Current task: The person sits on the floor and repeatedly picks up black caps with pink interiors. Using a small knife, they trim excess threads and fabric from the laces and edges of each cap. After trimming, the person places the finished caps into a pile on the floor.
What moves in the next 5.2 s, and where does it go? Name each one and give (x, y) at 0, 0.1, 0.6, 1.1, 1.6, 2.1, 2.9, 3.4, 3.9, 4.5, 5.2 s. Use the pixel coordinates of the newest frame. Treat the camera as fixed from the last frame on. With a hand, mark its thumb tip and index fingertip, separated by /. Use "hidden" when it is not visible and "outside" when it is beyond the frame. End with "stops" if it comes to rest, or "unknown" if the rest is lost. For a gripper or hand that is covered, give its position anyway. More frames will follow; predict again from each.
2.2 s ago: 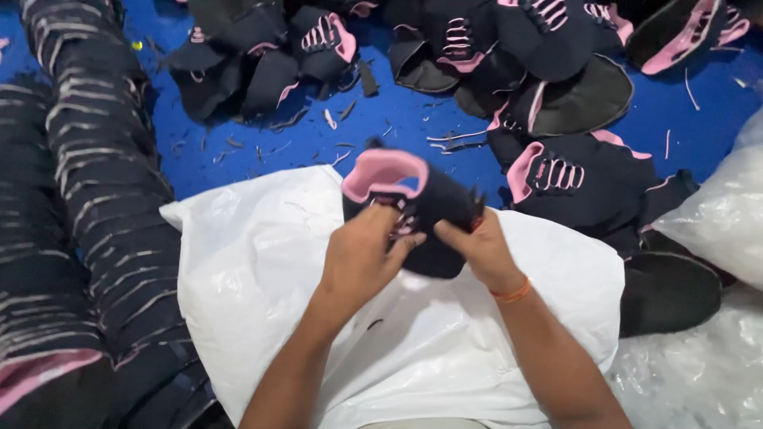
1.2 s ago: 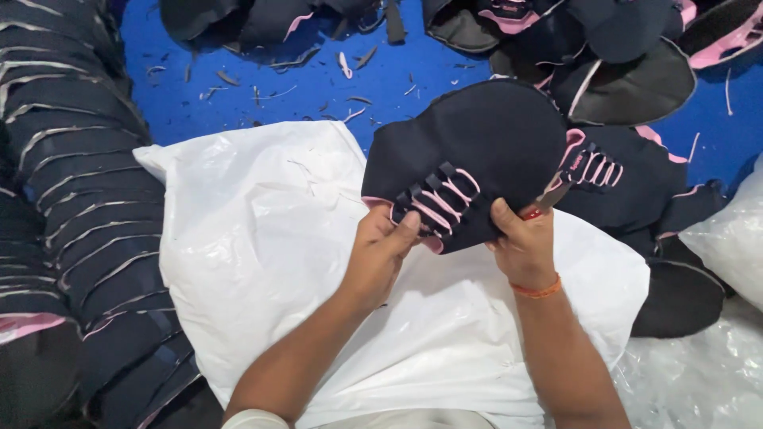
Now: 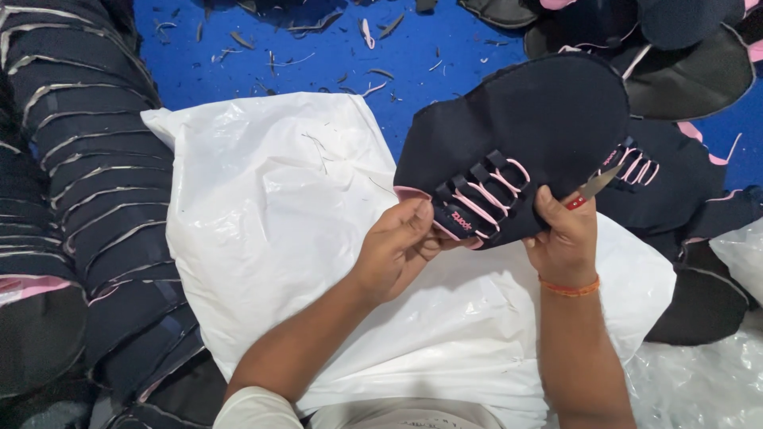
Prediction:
navy shoe upper with pink lining: (515, 149) (515, 150) (489, 194) (454, 230) (472, 205) (488, 181) (493, 169) (476, 182) (416, 173) (439, 171) (486, 157)
red-handled thread snips: (589, 191) (588, 190) (579, 213) (497, 199) (574, 182) (561, 167) (570, 173) (553, 170) (508, 187) (445, 211) (581, 186)
left hand: (420, 203)/(452, 219) (421, 202)/(453, 218) (425, 188)/(411, 140) (451, 193)/(472, 192) (408, 162)/(432, 170) (435, 250)/(470, 209) (458, 227)/(461, 195) (431, 220)/(438, 225) (377, 183)/(379, 182) (414, 203)/(423, 200) (363, 135)/(356, 132)
right hand: (544, 187)/(546, 153) (544, 188)/(548, 154) (531, 223)/(531, 196) (476, 205)/(479, 219) (556, 181)/(521, 153) (546, 184)/(520, 187) (523, 188)/(517, 168) (540, 163)/(517, 173) (543, 183)/(540, 163) (437, 227)/(457, 205) (556, 201)/(547, 173)

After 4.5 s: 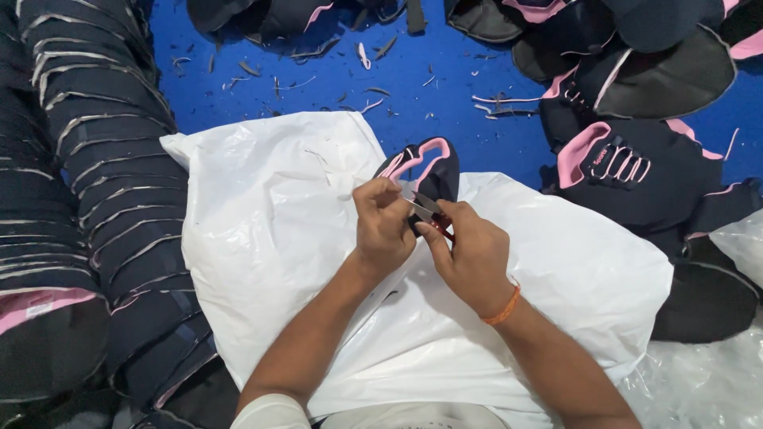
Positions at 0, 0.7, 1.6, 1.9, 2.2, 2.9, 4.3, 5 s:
navy shoe upper with pink lining: (423, 176) (464, 165) (447, 175) (471, 153) (486, 158) (452, 164) (385, 269) (380, 265)
red-handled thread snips: (427, 210) (556, 186) hidden hidden hidden hidden (492, 204) (464, 231)
left hand: (402, 207)/(408, 202) (354, 146)/(347, 144) (457, 248)/(463, 242) (442, 231)/(445, 230) (374, 168)/(371, 166) (387, 186)/(380, 191) (346, 273)/(333, 243) (370, 302)/(361, 292)
right hand: (420, 225)/(437, 204) (532, 200)/(526, 176) (503, 191)/(498, 161) (515, 183)/(517, 151) (522, 182)/(523, 150) (498, 187)/(508, 154) (453, 230)/(440, 204) (447, 253)/(448, 232)

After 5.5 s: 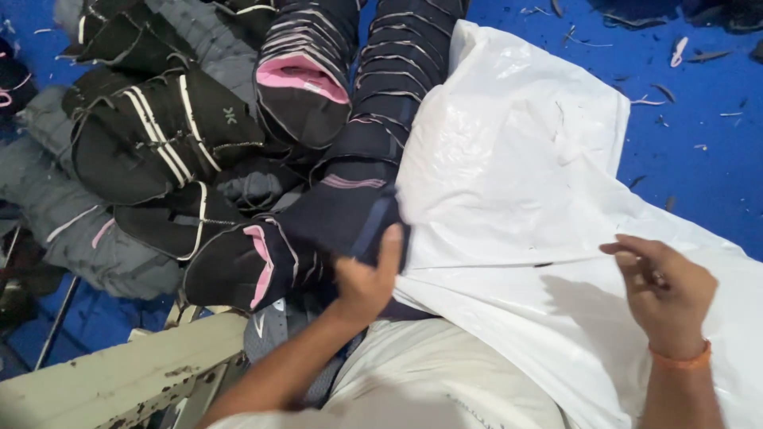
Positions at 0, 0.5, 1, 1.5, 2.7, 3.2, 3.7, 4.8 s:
navy shoe upper with pink lining: (348, 217) (349, 184) stops
red-handled thread snips: (653, 276) (632, 283) (655, 280) (725, 282) outside outside outside outside
left hand: (396, 231)/(393, 235) (385, 187)/(382, 203) (431, 215)/(419, 212) (641, 17)/outside (635, 219)/(658, 203) (640, 227)/(669, 211) (637, 234)/(666, 217) (638, 175)/(641, 140)
right hand: (619, 250)/(619, 242) (611, 263)/(604, 250) (655, 276)/(644, 247) (718, 260)/(709, 247) outside outside outside (711, 253)/(750, 235)

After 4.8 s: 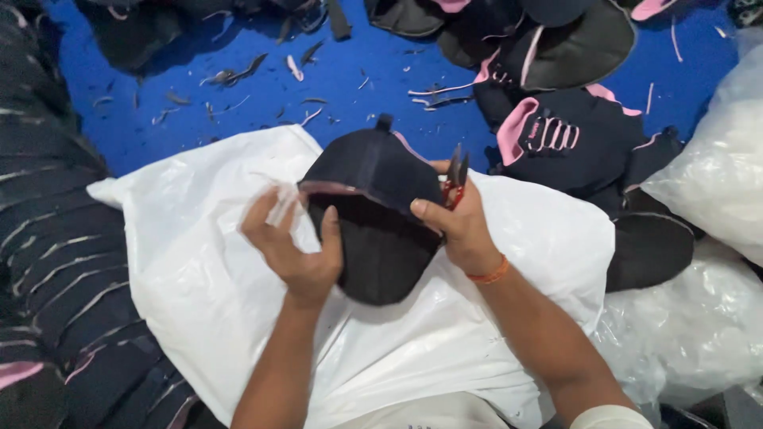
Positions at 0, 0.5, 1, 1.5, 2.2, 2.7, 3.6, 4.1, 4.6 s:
navy shoe upper with pink lining: (376, 214) (385, 224) (408, 226) (408, 228) (399, 219) outside outside (156, 420) hidden
red-handled thread snips: (455, 179) (461, 203) (479, 179) (487, 199) (472, 192) (448, 192) (413, 190) (412, 236) (510, 187)
left hand: (326, 207)/(294, 194) (355, 222)/(354, 199) (362, 246)/(354, 180) (368, 249)/(357, 185) (361, 232)/(346, 182) outside/(149, 418) (228, 399)/(212, 406) (180, 382)/(209, 400) (380, 192)/(377, 182)
right hand: (419, 204)/(429, 169) (412, 245)/(443, 164) (457, 209)/(449, 167) (436, 226)/(456, 173) (436, 224)/(448, 176) (389, 216)/(385, 195) (390, 204)/(392, 196) (395, 239)/(388, 222) (488, 177)/(475, 172)

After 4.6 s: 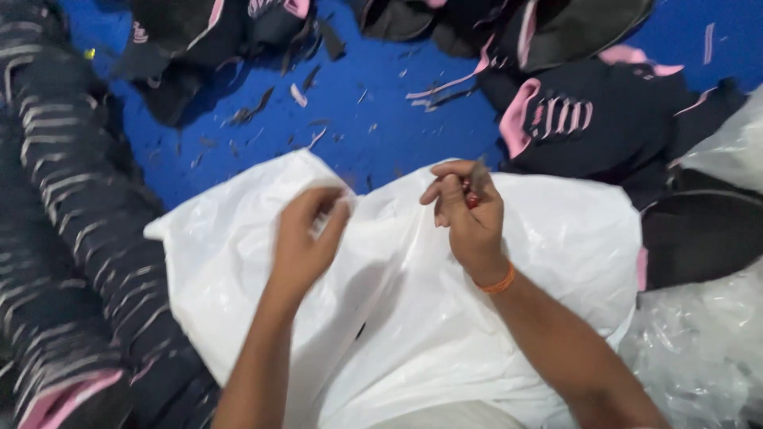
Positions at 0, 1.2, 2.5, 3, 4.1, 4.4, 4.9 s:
navy shoe upper with pink lining: hidden (318, 239) (322, 214) (314, 233) (308, 191) (312, 196) (324, 210)
red-handled thread snips: (473, 187) (420, 195) (429, 177) (433, 188) (426, 184) (469, 149) (466, 158)
left hand: (345, 205)/(343, 195) (309, 191)/(294, 169) (321, 253)/(312, 184) (288, 258)/(318, 179) (352, 227)/(351, 219) (314, 253)/(299, 201) (305, 216)/(312, 193)
right hand: (446, 180)/(435, 175) (411, 206)/(397, 190) (396, 225)/(398, 171) (398, 228)/(398, 174) (398, 201)/(393, 172) (472, 159)/(435, 154) (472, 169)/(435, 182)

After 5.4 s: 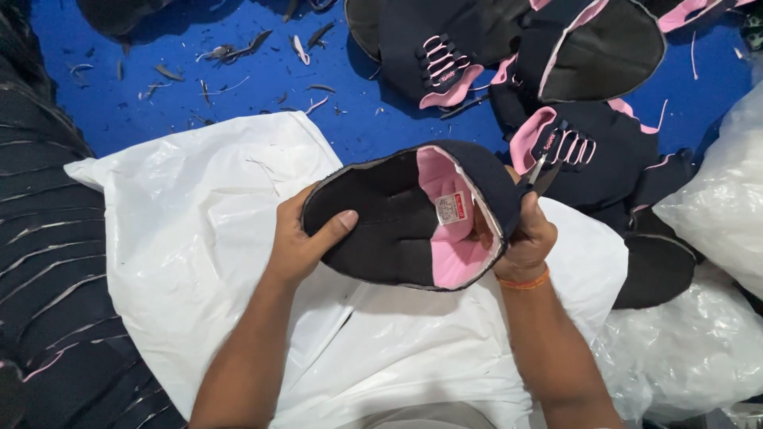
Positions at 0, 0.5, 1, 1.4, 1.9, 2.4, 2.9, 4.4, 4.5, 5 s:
navy shoe upper with pink lining: (411, 217) (411, 218) (403, 217) (336, 203) outside outside outside outside outside hidden
red-handled thread snips: (539, 179) (542, 179) (535, 175) (480, 176) (421, 177) (405, 203) (414, 191) (423, 202) (420, 210) (412, 221)
left hand: (351, 218)/(350, 191) (351, 219)/(351, 190) (345, 218)/(345, 192) (412, 248)/(383, 232) outside outside (50, 322)/outside (353, 220)/(352, 203) (359, 218)/(360, 196) (427, 67)/(378, 6)
right hand: (540, 195)/(483, 178) (540, 197)/(487, 183) (535, 196)/(482, 188) (408, 205)/(425, 175) (387, 185)/(387, 186) (379, 210)/(375, 206) (390, 201)/(381, 196) (400, 200)/(392, 194) (400, 211)/(391, 205) (391, 215)/(381, 213)

